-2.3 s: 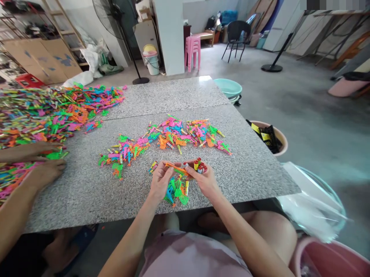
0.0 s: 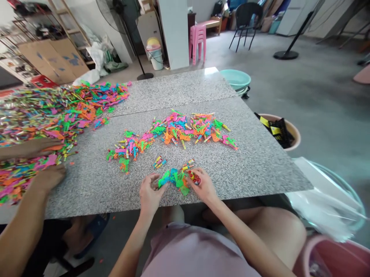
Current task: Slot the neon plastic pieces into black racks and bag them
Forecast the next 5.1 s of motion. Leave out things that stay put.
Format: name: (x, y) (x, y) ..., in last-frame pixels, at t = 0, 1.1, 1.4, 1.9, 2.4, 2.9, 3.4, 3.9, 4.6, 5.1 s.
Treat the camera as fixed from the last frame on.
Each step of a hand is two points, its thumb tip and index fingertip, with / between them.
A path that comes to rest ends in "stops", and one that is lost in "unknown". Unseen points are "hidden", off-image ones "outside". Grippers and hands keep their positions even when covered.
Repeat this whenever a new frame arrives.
bunch of red and yellow small tubes: (194, 178) (217, 181) (206, 183) (199, 162) (200, 179) (216, 182) (215, 185) (204, 136) (195, 176) (204, 180)
green and blue plastic toy pieces: (166, 178) (187, 172) (185, 170) hidden hidden hidden hidden hidden hidden hidden
orange and green plastic toy pieces: hidden hidden hidden (178, 179) (180, 174) (189, 178) (189, 179) (186, 129) hidden hidden
left hand: (167, 183)/(160, 177) (194, 173)/(188, 170) (189, 169)/(186, 168) (182, 183)/(176, 180) (186, 186)/(184, 183) (190, 176)/(186, 173) (194, 177)/(189, 174) (172, 171)/(164, 167) (178, 180)/(174, 169) (181, 175)/(176, 177)
right hand: (187, 177)/(186, 175) (204, 177)/(199, 172) (200, 183)/(191, 174) (195, 158)/(193, 159) (184, 180)/(184, 178) (201, 180)/(202, 181) (201, 181)/(200, 180) (196, 135)/(196, 136) (183, 175)/(180, 171) (191, 178)/(189, 174)

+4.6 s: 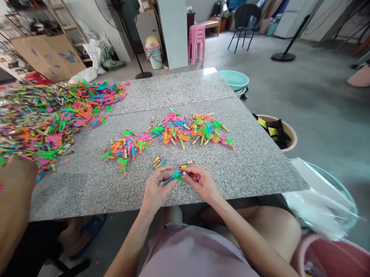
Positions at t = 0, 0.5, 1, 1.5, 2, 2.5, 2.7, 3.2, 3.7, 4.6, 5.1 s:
bunch of red and yellow small tubes: (194, 176) (203, 181) (201, 183) (204, 128) (205, 179) (201, 183) (204, 181) (208, 176) (215, 169) (205, 169) (189, 168)
blue and green plastic toy pieces: (174, 178) (177, 179) (178, 179) (183, 129) hidden hidden hidden hidden hidden hidden hidden
few yellow small tubes: (186, 165) (186, 165) (186, 165) (186, 165) (186, 165) (186, 165) (186, 165) (189, 168) (186, 164) (189, 164) (181, 173)
left hand: (177, 181)/(172, 170) (180, 176)/(175, 177) (182, 175)/(175, 177) (163, 160)/(155, 156) (169, 166)/(163, 169) (183, 171)/(198, 169) (189, 174)/(205, 177) (192, 178)/(191, 175) (184, 171)/(185, 168) (189, 168)/(189, 166) (182, 176)/(184, 169)
right hand: (182, 176)/(179, 171) (190, 179)/(188, 175) (187, 181)/(188, 180) (193, 128)/(194, 128) (195, 174)/(194, 178) (191, 179)/(193, 181) (195, 180)/(200, 185) (198, 176)/(201, 179) (205, 167)/(207, 168) (200, 172)/(200, 172) (191, 170)/(191, 166)

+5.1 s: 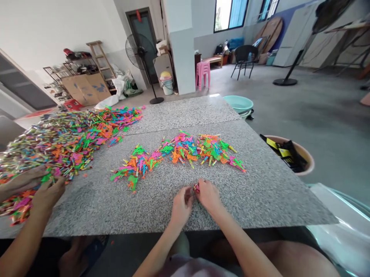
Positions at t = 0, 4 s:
bunch of red and yellow small tubes: (197, 189) (255, 178)
left hand: (190, 197)/(192, 189) (174, 177)/(185, 164)
right hand: (199, 191)/(199, 186) (242, 173)/(247, 176)

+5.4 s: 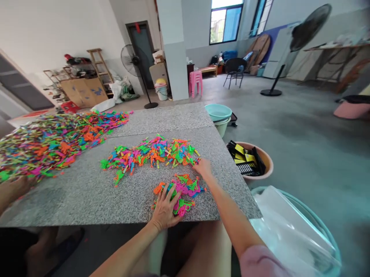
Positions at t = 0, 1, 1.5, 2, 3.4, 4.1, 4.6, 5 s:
bunch of red and yellow small tubes: (197, 163) (218, 201) (205, 208) (206, 207) (189, 213) (165, 213) (181, 200) (184, 196)
small heap of neon plastic pieces: (180, 192) (176, 185) stops
pink and orange plastic toy pieces: hidden hidden hidden (169, 203) (168, 204) (147, 209) hidden hidden
left hand: (182, 210)/(182, 191) (189, 200)/(192, 194) (183, 184)/(182, 183) (167, 195)/(172, 197) (169, 201)/(171, 195) (149, 207)/(150, 206) unknown
right hand: (195, 166)/(197, 165) (209, 199)/(214, 200) (197, 210)/(201, 210) (199, 207)/(201, 209) (174, 209)/(181, 211) (150, 217)/(158, 217) (168, 200)/(176, 200) (172, 193)/(180, 191)

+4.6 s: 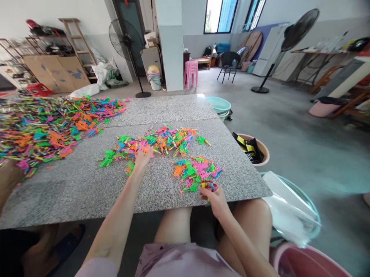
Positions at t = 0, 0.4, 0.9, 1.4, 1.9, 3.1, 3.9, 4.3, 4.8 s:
bunch of red and yellow small tubes: (209, 186) (210, 183) (206, 182) (213, 190) (213, 195) (212, 193) (226, 178) (210, 194) (203, 187)
green and blue plastic toy pieces: hidden (182, 160) (192, 175) (190, 183) (191, 186) (191, 183) (160, 150) hidden hidden
right hand: (197, 188)/(201, 187) (200, 181)/(203, 179) (195, 182)/(197, 177) (200, 190)/(202, 184) (202, 192)/(201, 188) (202, 189)/(202, 185) (214, 177)/(216, 176) (202, 194)/(204, 194) (193, 185)/(195, 187)

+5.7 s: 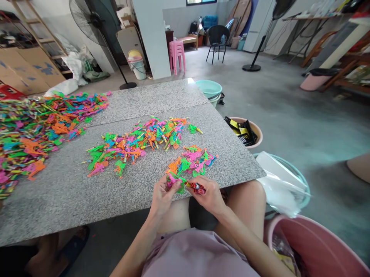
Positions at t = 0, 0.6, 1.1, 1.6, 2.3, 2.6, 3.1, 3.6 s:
bunch of red and yellow small tubes: (197, 189) (205, 179) (199, 178) (206, 185) (193, 192) (206, 179) (207, 180) (202, 186)
orange plastic toy pieces: (175, 165) (172, 161) (184, 176) (183, 180) (179, 184) (142, 152) (141, 156) (141, 156)
green and blue plastic toy pieces: hidden hidden hidden hidden hidden (182, 165) (174, 175) (178, 184)
left hand: (181, 179)/(177, 180) (175, 169)/(169, 168) (182, 173)/(184, 171) (188, 183)/(187, 178) (184, 184)/(183, 181) (157, 152)/(152, 150) (175, 177)/(176, 174) (180, 179)/(176, 178)
right hand: (189, 185)/(188, 184) (195, 180)/(198, 175) (187, 180)/(189, 178) (193, 184)/(195, 183) (188, 189)/(185, 188) (196, 176)/(197, 177) (197, 177)/(198, 176) (191, 182)/(191, 180)

